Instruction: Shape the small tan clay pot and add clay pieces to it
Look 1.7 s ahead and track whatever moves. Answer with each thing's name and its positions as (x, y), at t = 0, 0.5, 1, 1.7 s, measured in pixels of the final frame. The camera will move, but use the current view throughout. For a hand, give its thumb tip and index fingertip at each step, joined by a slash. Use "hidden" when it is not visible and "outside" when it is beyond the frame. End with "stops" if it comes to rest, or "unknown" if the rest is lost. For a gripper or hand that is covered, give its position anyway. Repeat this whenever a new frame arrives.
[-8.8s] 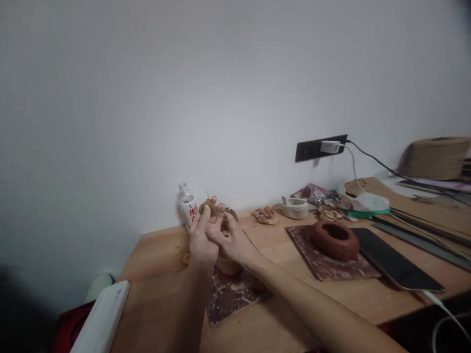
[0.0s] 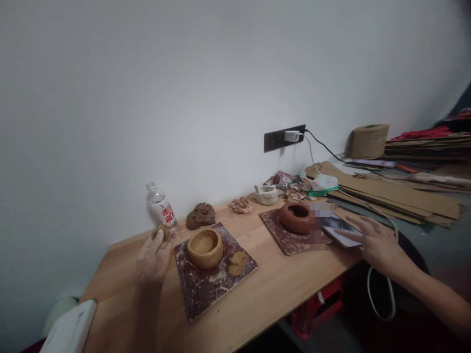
small round tan clay piece: (163, 232) (164, 233) (174, 237) (185, 243)
left hand: (162, 231)/(165, 228) (162, 233)/(165, 227) (178, 235)/(181, 232) (183, 235)/(190, 229)
right hand: (365, 245)/(337, 232) (386, 244)/(362, 233) (236, 215)/(232, 224) (196, 225)/(190, 231)

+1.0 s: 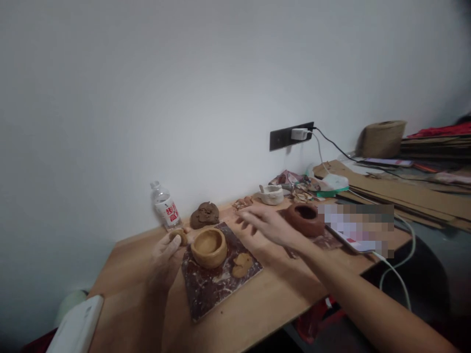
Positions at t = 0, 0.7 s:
small round tan clay piece: (177, 236) (189, 243)
left hand: (182, 234)/(185, 232) (187, 235)/(194, 229)
right hand: (241, 215)/(236, 225) (199, 226)/(194, 231)

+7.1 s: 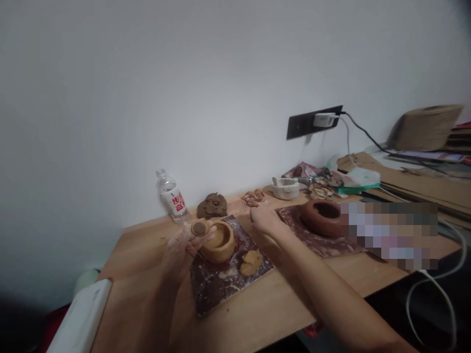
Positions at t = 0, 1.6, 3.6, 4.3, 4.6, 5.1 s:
small round tan clay piece: (199, 228) (197, 225) (198, 225) (206, 228) (213, 233) (215, 232)
thin wooden sculpting stick: (246, 204) (246, 200) hidden (229, 207) (226, 216) (226, 218)
left hand: (194, 224)/(204, 222) (199, 220)/(201, 216) (199, 221)/(201, 216) (207, 225)/(211, 219) (217, 231)/(220, 223) (220, 230)/(223, 224)
right hand: (246, 219)/(248, 211) (249, 212)/(251, 206) (248, 223)/(251, 219) (233, 198)/(233, 205) (232, 210)/(234, 209) (232, 213)/(235, 214)

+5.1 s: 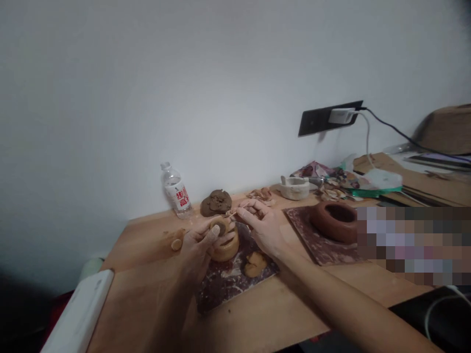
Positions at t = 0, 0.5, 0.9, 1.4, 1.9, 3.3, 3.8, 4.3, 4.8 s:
left hand: (224, 227)/(227, 220) (224, 228)/(227, 223) (223, 229)/(229, 222) (224, 231)/(228, 225) (224, 230)/(229, 223) (227, 235)/(233, 227) (228, 235)/(233, 227) (227, 234)/(230, 227) (229, 236)/(230, 229)

